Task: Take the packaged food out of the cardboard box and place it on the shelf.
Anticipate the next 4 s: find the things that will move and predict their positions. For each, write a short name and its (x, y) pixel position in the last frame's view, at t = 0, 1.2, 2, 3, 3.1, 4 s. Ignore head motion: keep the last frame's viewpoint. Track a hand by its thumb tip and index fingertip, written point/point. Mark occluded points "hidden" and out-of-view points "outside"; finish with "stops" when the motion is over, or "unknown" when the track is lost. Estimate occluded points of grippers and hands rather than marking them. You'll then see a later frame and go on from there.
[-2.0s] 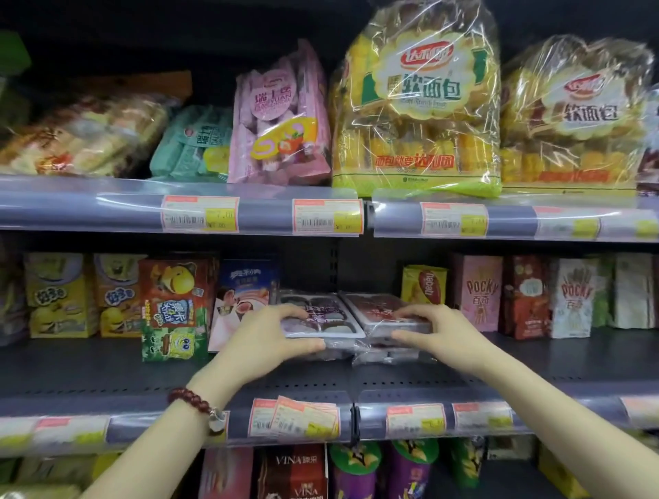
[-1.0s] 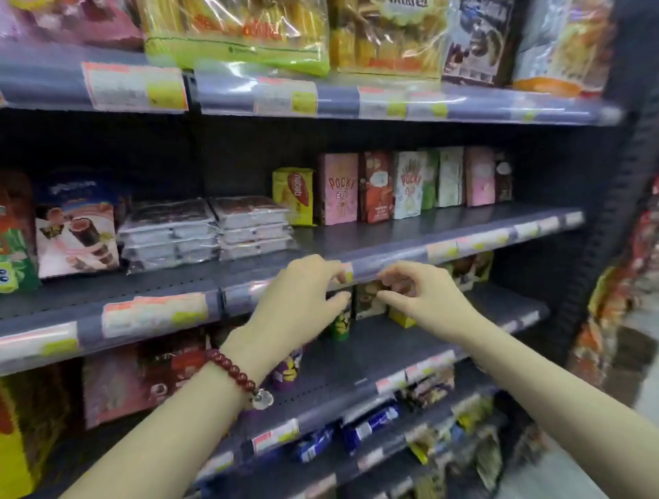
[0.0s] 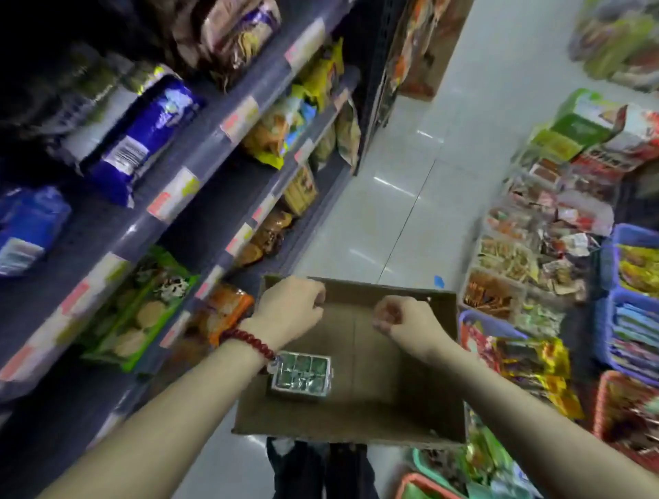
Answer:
clear-wrapped tray of green mochi: (302, 374) (306, 360) (309, 316) (319, 338) (320, 340) hidden
clear-wrapped tray of green mochi: hidden (307, 379) (303, 367) (377, 366) (385, 363) hidden
left hand: (320, 304)/(322, 300) (305, 374)/(311, 360) (302, 314)/(302, 302) (311, 324)/(316, 321) (309, 325)/(315, 322) unknown
right hand: (375, 323)/(375, 315) (344, 358)/(344, 357) (307, 361)/(310, 348) (384, 352)/(377, 350) (395, 341)/(384, 344) unknown

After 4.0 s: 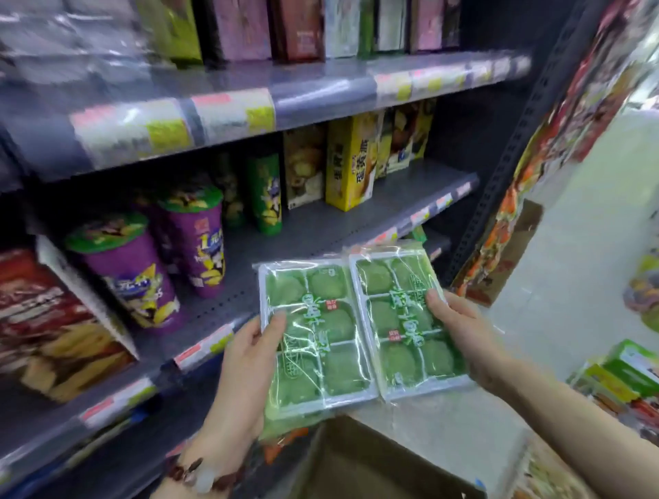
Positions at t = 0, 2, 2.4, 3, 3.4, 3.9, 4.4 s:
clear-wrapped tray of green mochi: (315, 336) hidden outside outside outside outside hidden
clear-wrapped tray of green mochi: (408, 321) outside outside outside outside outside outside
right hand: (424, 293)/(405, 304) outside/(150, 12) outside outside outside outside (425, 258)/(420, 257)

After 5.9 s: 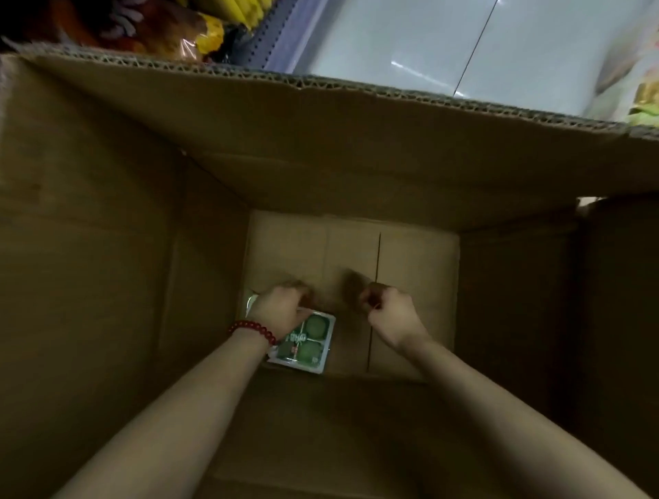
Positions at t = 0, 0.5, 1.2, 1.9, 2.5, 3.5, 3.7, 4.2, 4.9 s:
clear-wrapped tray of green mochi: (291, 336) (288, 342) (366, 365) hidden hidden hidden hidden hidden hidden
left hand: (309, 309)/(310, 293) (278, 327)/(284, 299) (328, 350)/(333, 338) unknown
right hand: (367, 302)/(359, 297) (367, 313)/(363, 311) (447, 279)/(455, 270) unknown

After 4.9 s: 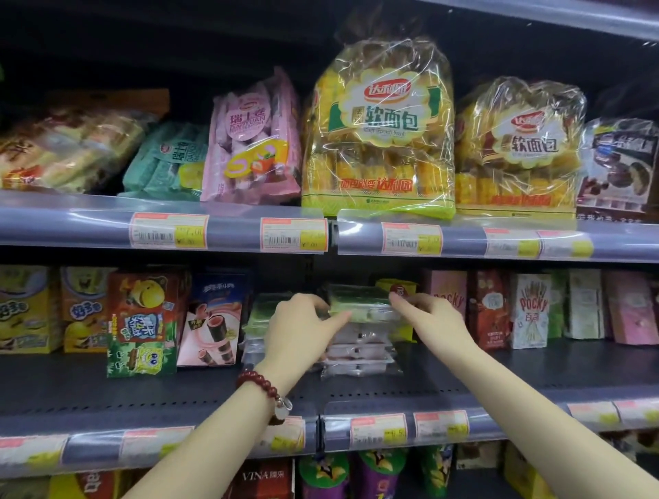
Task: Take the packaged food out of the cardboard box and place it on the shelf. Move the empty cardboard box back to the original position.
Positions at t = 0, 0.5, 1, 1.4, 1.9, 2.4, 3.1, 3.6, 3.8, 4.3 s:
left hand: (352, 307)/(329, 301) (316, 320)/(306, 305) (287, 326)/(257, 303) (288, 327)/(259, 301) (283, 366)/(282, 306) (298, 335)/(290, 299) (473, 410)/(465, 413) outside outside outside
right hand: (394, 291)/(395, 299) (385, 312)/(400, 300) (350, 360)/(380, 336) (354, 353)/(398, 318) (351, 360)/(344, 297) (360, 347)/(372, 303) (541, 431)/(543, 422) outside outside outside

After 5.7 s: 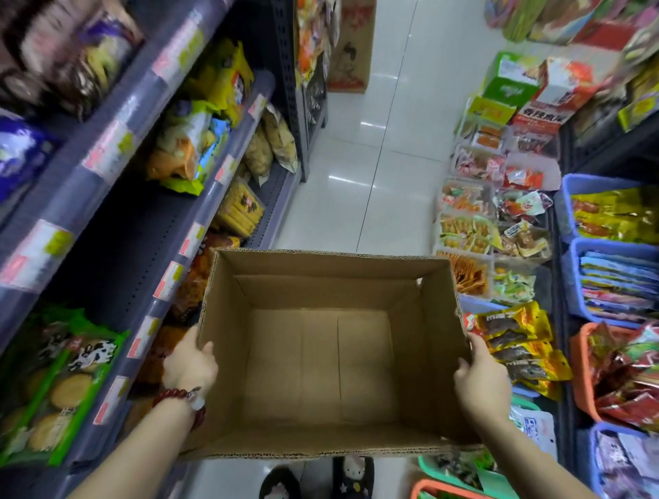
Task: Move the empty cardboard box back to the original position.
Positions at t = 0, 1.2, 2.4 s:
open brown cardboard box: (332, 355) outside outside
left hand: (209, 336)/(196, 320) outside (328, 64)/(322, 61)
right hand: (463, 362)/(466, 333) outside (480, 81)/(484, 76)

